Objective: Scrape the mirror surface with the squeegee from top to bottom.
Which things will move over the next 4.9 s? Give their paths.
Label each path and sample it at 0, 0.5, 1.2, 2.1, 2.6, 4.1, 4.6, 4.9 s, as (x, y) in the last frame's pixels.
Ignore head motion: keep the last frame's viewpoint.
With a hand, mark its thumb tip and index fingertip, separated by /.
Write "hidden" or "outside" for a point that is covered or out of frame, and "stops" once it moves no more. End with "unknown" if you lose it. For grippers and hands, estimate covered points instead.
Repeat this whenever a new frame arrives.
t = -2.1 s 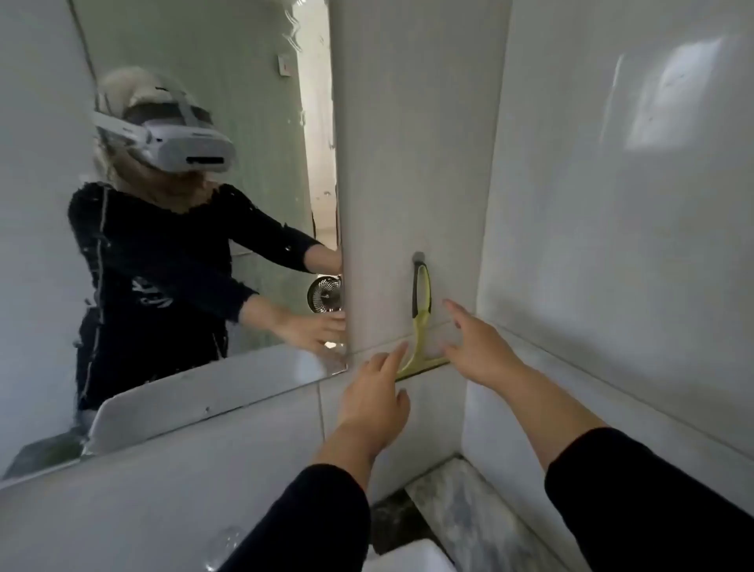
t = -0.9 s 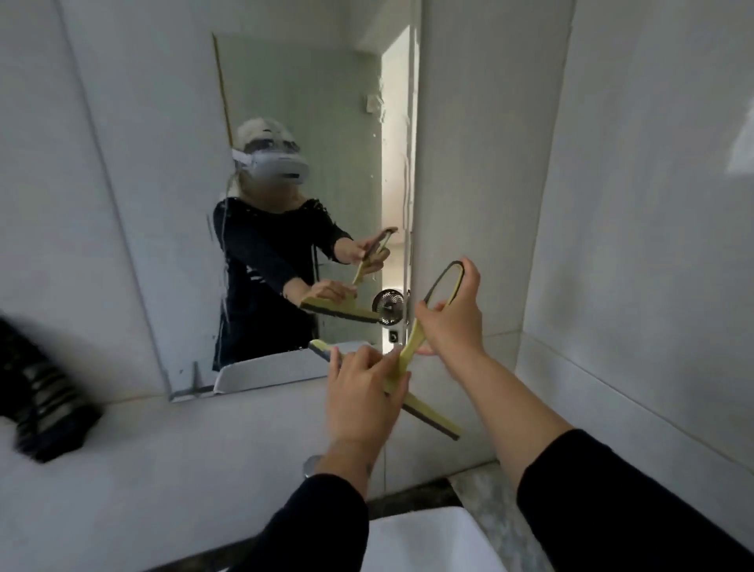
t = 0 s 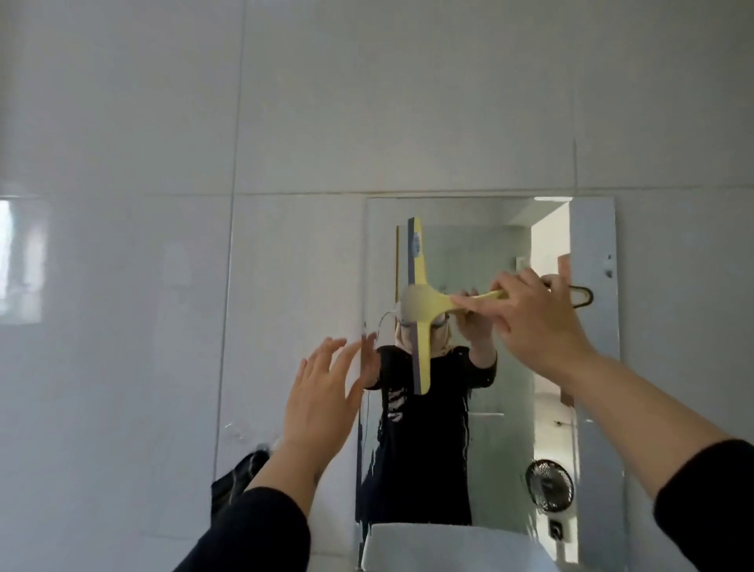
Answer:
yellow squeegee: (448, 303) (395, 245) (457, 251) (524, 252) (580, 249) (508, 329) (462, 335) (432, 347)
left hand: (362, 372)/(359, 338) (393, 384)/(362, 333) (395, 382)/(361, 333) (459, 391)/(426, 329) (462, 392)/(427, 329) (410, 417)/(372, 360) (406, 415)/(371, 359) (392, 415)/(360, 362)
right hand: (489, 301)/(463, 303) (410, 241)/(386, 223) (476, 242)/(446, 230) (556, 250)/(519, 229) (611, 266)/(581, 233) (498, 337)/(522, 318) (450, 345)/(472, 321) (422, 362)/(439, 330)

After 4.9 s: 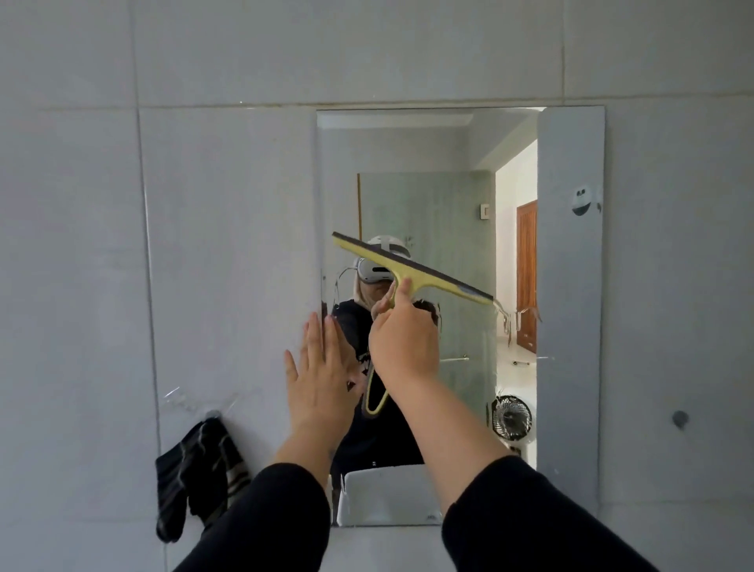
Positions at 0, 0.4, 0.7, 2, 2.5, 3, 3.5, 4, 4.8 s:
yellow squeegee: (404, 289) (395, 300) (405, 308) (522, 332) (540, 335) (583, 344) (577, 378) (546, 400) (475, 412)
left hand: (361, 368)/(320, 312) (350, 385)/(289, 335) (364, 373)/(320, 307) (400, 382)/(386, 313) (458, 369)/(464, 306) (467, 373)/(473, 310) (465, 374)/(473, 310) (413, 408)/(404, 336) (380, 407)/(383, 344)
right hand: (394, 307)/(411, 269) (408, 324)/(387, 277) (433, 327)/(392, 289) (557, 338)/(503, 308) (584, 346)/(525, 312) (629, 372)/(577, 327) (592, 405)/(581, 367) (546, 433)/(557, 391) (473, 433)/(484, 395)

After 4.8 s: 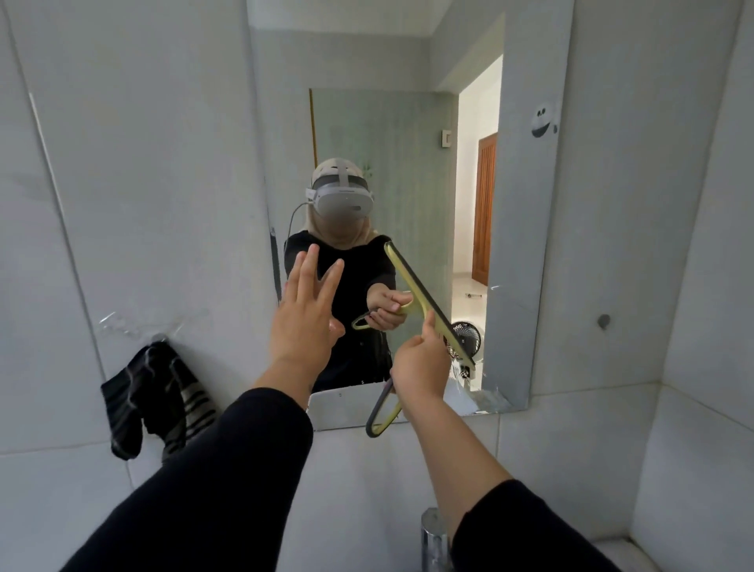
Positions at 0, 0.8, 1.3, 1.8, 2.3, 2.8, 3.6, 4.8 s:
yellow squeegee: (426, 321) (362, 336) (363, 365) (409, 366) (452, 360) (492, 358) (527, 393) (486, 410)
left hand: (335, 322)/(336, 259) (297, 337)/(254, 275) (307, 329)/(298, 272) (359, 341)/(360, 281) (359, 345)/(362, 282) (413, 337)/(427, 278) (420, 346)/(435, 282) (385, 356)/(394, 300)
right hand: (423, 338)/(435, 305) (360, 370)/(361, 318) (384, 402)/(352, 343) (442, 378)/(386, 350) (491, 373)/(430, 345) (525, 366)/(468, 338) (536, 412)/(523, 382) (490, 432)/(486, 415)

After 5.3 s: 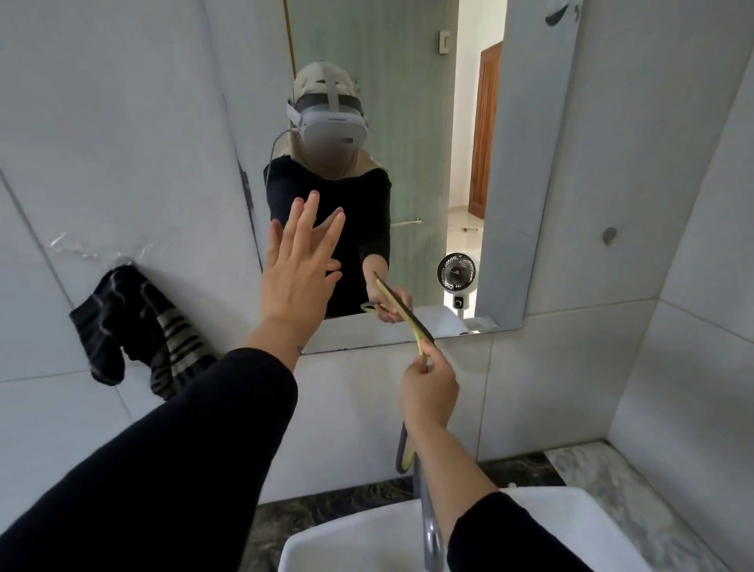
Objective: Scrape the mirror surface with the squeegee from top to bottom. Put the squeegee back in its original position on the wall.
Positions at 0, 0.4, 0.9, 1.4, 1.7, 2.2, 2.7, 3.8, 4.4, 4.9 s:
yellow squeegee: (421, 340) (345, 329) (296, 334) (379, 328) (451, 325) (530, 351) (578, 341) (634, 329) (606, 314) (604, 304)
left hand: (335, 269)/(336, 212) (301, 245)/(288, 187) (280, 251)/(277, 198) (329, 271)/(318, 213) (388, 293)/(393, 231) (397, 295)/(404, 235) (504, 314)/(517, 263) (545, 361)/(558, 355) (555, 374)/(552, 343) (534, 367)/(531, 345)
right hand: (424, 356)/(420, 340) (351, 345)/(338, 313) (322, 349)/(286, 322) (421, 365)/(380, 344) (485, 349)/(443, 328) (551, 370)/(515, 337) (578, 330)/(548, 318) (627, 258)/(636, 230) (591, 268)/(608, 241) (577, 335)/(567, 310)

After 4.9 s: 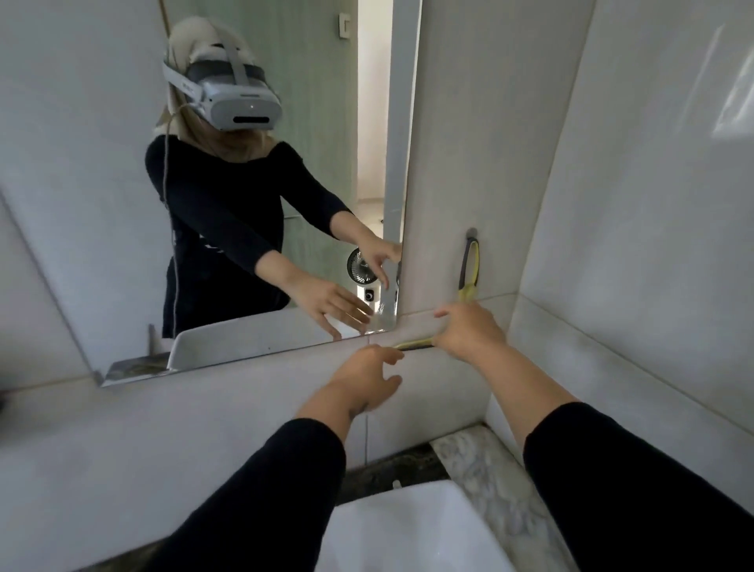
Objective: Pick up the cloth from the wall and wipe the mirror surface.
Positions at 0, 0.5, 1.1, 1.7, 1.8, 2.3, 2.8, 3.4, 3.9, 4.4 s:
left hand: (400, 371)/(401, 347) (88, 393)/(110, 369) outside outside outside outside outside outside outside outside
right hand: (440, 335)/(434, 310) (180, 366)/(176, 332) outside outside outside outside outside outside outside outside

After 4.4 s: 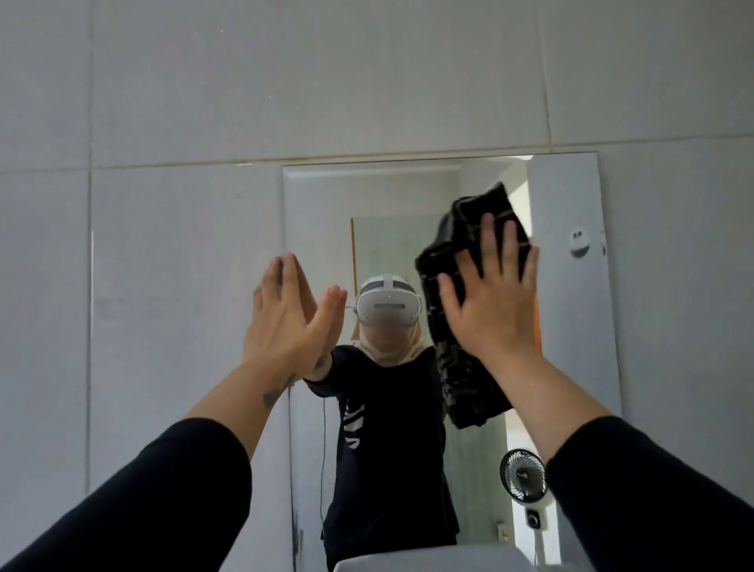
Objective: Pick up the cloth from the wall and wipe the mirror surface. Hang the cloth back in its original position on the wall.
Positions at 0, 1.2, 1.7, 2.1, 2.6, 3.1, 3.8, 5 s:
black striped cloth: (471, 295) (498, 385) (548, 429) (407, 446) (362, 529) (552, 509) outside outside
left hand: (333, 286)/(286, 251) (465, 408)/(456, 354) (443, 438)/(438, 386) (309, 462)/(298, 404) (292, 543)/(273, 480) (341, 559)/(310, 495) outside/(285, 560) (47, 518)/(76, 497)
right hand: (446, 276)/(460, 248) (464, 380)/(457, 332) (527, 409)/(537, 364) (381, 436)/(376, 387) (343, 550)/(322, 499) (523, 503)/(532, 447) outside/(427, 542) (172, 568)/(152, 509)

